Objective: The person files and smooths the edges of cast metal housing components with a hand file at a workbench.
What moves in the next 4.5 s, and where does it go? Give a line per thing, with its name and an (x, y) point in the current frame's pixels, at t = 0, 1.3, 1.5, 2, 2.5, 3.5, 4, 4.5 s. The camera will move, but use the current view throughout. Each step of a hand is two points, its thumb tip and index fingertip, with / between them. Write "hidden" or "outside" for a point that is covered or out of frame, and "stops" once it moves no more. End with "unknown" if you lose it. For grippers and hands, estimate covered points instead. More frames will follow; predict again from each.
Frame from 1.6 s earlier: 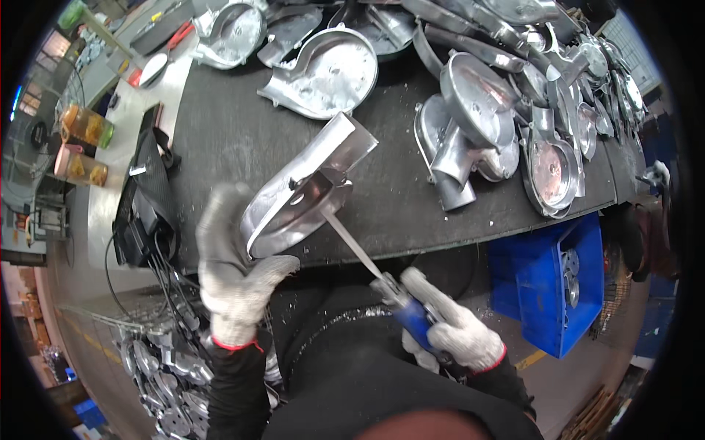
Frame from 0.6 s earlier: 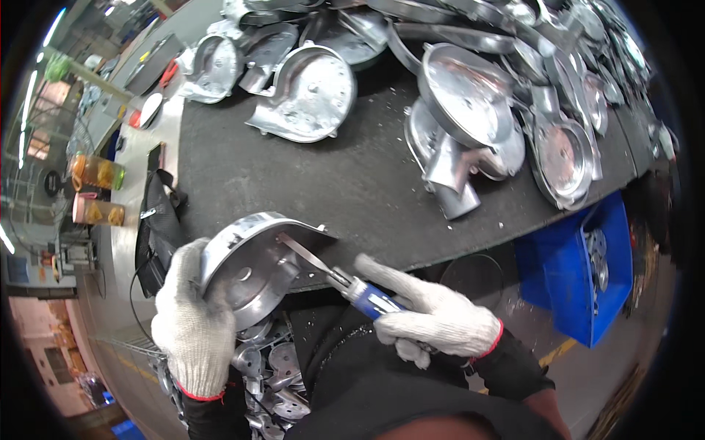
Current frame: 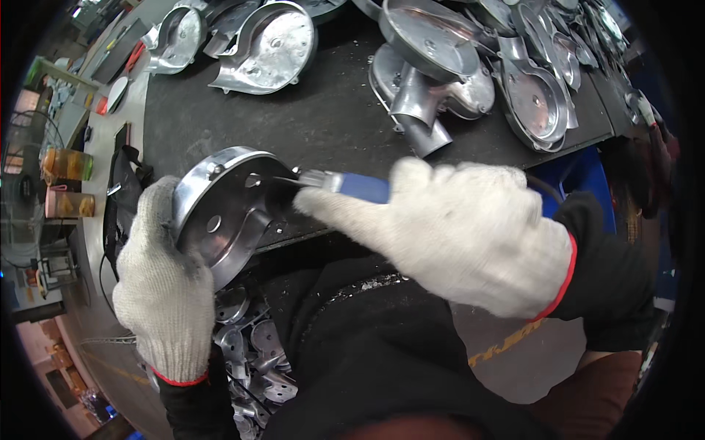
blue-handled file tool: (339, 184) (329, 239) (312, 221) (324, 201) (326, 212) (368, 255) (365, 262) (352, 272)
cast metal housing with spout: (225, 213) (229, 217) (228, 213) (229, 207) (238, 205) (244, 281) stops
left hand: (180, 234)/(170, 186) (194, 240)/(171, 178) (192, 234)/(173, 174) (194, 217)/(182, 171) (207, 228)/(187, 176) (217, 319)/(194, 304) (206, 323)/(188, 306) (207, 318)/(192, 304)
right hand: (369, 235)/(327, 188) (368, 286)/(332, 213) (377, 293)/(330, 224) (390, 259)/(353, 206) (381, 276)/(334, 210) (398, 268)/(376, 234) (392, 281)/(371, 245) (391, 299)/(357, 248)

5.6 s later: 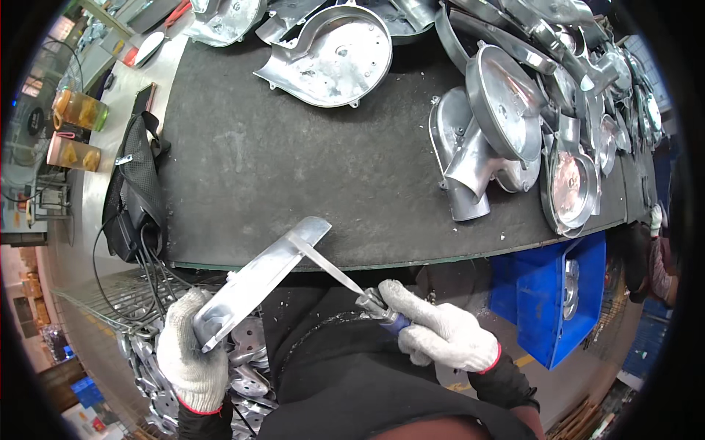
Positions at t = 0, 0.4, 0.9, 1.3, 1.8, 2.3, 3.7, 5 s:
blue-handled file tool: (378, 307) (400, 274) (381, 317) (401, 262) (351, 333) (351, 328) (439, 280) (401, 242)
cast metal housing with spout: (256, 286) (258, 280) (255, 284) (254, 275) (255, 255) (252, 250) (286, 216) (254, 204)
left hand: (210, 317)/(194, 298) (210, 329)/(200, 298) (211, 322)/(199, 297) (206, 324)/(191, 286) (218, 304)/(203, 258) (222, 291)/(206, 249) (245, 249)/(236, 217) (209, 265)/(205, 229)
right hand: (402, 337)/(383, 288) (425, 319)/(411, 275) (410, 337)/(386, 293) (427, 320)/(411, 272) (388, 386)/(366, 326) (391, 374)/(359, 335) (443, 352)/(457, 273) (408, 306)/(420, 227)

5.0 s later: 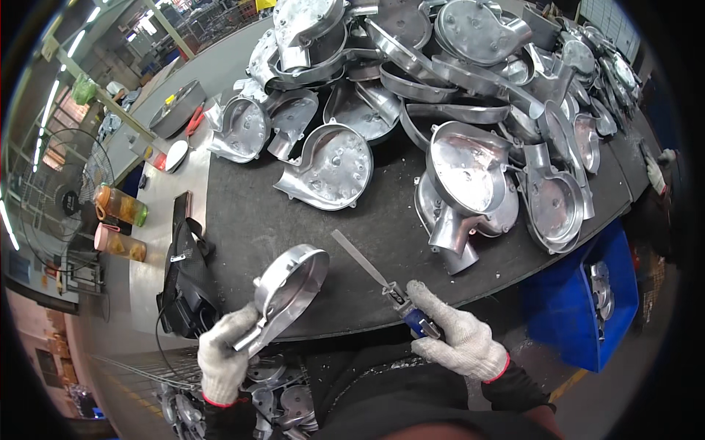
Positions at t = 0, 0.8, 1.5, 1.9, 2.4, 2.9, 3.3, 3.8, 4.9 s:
blue-handled file tool: (401, 301) (377, 331) (383, 325) (405, 293) (400, 326) (389, 334) (397, 332) (395, 354) (406, 316)
cast metal housing with spout: (289, 290) (283, 315) (288, 310) (292, 304) (291, 304) (314, 283) (320, 285) stops
left hand: (258, 338)/(253, 312) (250, 353)/(246, 333) (246, 351)/(253, 322) (253, 349)/(254, 322) (248, 359)/(254, 325) (269, 337)/(270, 313) (279, 340)/(272, 313) (275, 338)/(273, 316) (288, 332)/(281, 318)
right hand: (414, 348)/(415, 287) (410, 363)/(384, 315) (419, 364)/(394, 322) (440, 342)/(417, 295) (429, 344)/(406, 309) (422, 375)/(394, 334) (434, 374)/(406, 338) (418, 377)/(398, 339) (431, 361)/(399, 331)

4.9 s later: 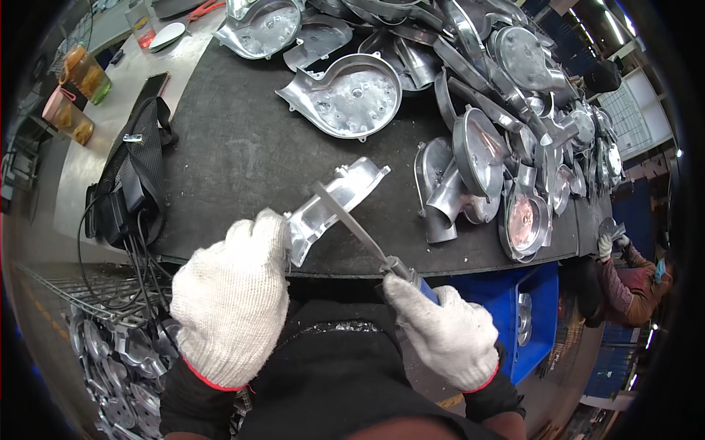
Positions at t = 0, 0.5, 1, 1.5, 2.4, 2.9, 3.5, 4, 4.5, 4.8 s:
blue-handled file tool: (397, 271) (367, 308) (374, 302) (348, 342) (337, 359) (422, 223) (403, 213) (418, 221) (416, 222) (400, 289)
cast metal housing with spout: (334, 205) (333, 211) (321, 216) (315, 230) (315, 224) hidden hidden hidden hidden hidden
cast metal housing with spout: (354, 97) (354, 97) (354, 97) (354, 97) (354, 97) (354, 97) (354, 97) (354, 102) (288, 198) (279, 214)
left hand: (268, 257)/(268, 235) (258, 259)/(264, 231) (243, 271)/(256, 238) (238, 289)/(245, 258) (254, 277)/(248, 250) (42, 332)/(48, 332) (59, 342)/(59, 349) (382, 153)/(376, 116) (294, 256)/(297, 217) (260, 267)/(267, 254)
right hand: (408, 325)/(391, 284) (390, 350)/(378, 299) (394, 352)/(375, 315) (374, 364)/(348, 327) (365, 390)/(339, 339) (415, 271)/(439, 212) (402, 256)/(421, 207) (409, 262)/(428, 220) (414, 261)/(426, 219) (417, 323)/(415, 269)

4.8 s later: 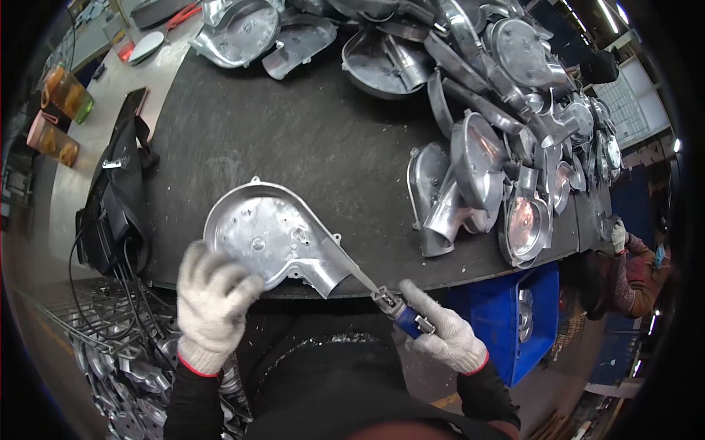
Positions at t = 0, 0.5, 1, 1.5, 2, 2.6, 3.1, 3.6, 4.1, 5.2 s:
blue-handled file tool: (393, 305) (389, 325) (383, 328) (392, 312) (391, 318) (376, 308) (379, 304) (383, 299) (382, 303) (364, 297)
cast metal housing with spout: (262, 238) (264, 246) (261, 244) (277, 243) (274, 241) (271, 242) (271, 243) stops
left hand: (248, 292)/(253, 281) (263, 299)/(231, 281) (262, 300)/(232, 279) (267, 297)/(243, 267) (273, 298)/(246, 272) (281, 303)/(251, 279) (282, 303)/(251, 278) (283, 309)/(252, 276) (280, 308)/(247, 280) (271, 311)/(247, 273)
right hand: (412, 338)/(408, 282) (407, 357)/(402, 315) (402, 360)/(398, 314) (416, 344)/(397, 296) (414, 353)/(405, 301) (388, 344)/(397, 293) (395, 338)/(401, 287) (396, 332)/(404, 280) (396, 339)/(401, 284) (382, 331)/(379, 275)

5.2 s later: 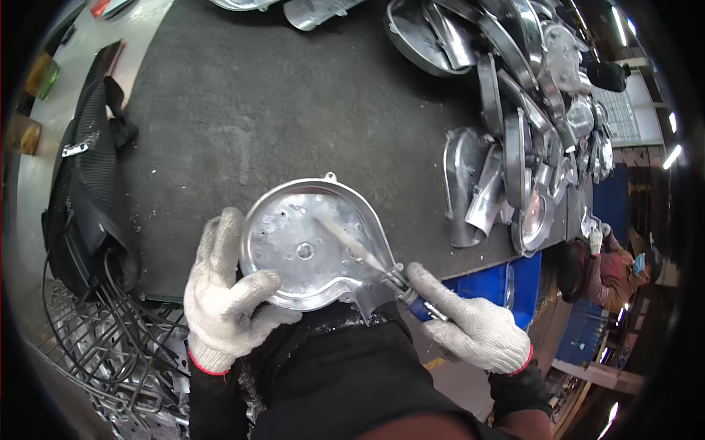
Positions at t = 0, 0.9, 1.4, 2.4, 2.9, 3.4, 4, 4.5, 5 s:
blue-handled file tool: (405, 293) (396, 289) (382, 276) (398, 289) (381, 278) (402, 284) (385, 294) (478, 286) (373, 293)
cast metal housing with spout: (310, 245) (323, 241) (318, 238) (320, 233) (321, 233) (319, 232) (323, 234) (312, 214) (290, 188)
left hand: (303, 315)/(275, 276) (296, 310)/(275, 250) (291, 304)/(262, 212) (291, 289)/(258, 211) (292, 290)/(262, 211) (290, 288)/(261, 210) (290, 291)/(261, 210) (387, 231)/(397, 226) (256, 191)/(233, 152)
right hand: (427, 329)/(420, 268) (423, 325)/(411, 262) (410, 311)/(396, 249) (432, 327)/(414, 270) (412, 314)/(393, 253) (441, 321)/(416, 264) (430, 324)/(402, 275) (486, 340)/(490, 261) (388, 341)/(380, 271)

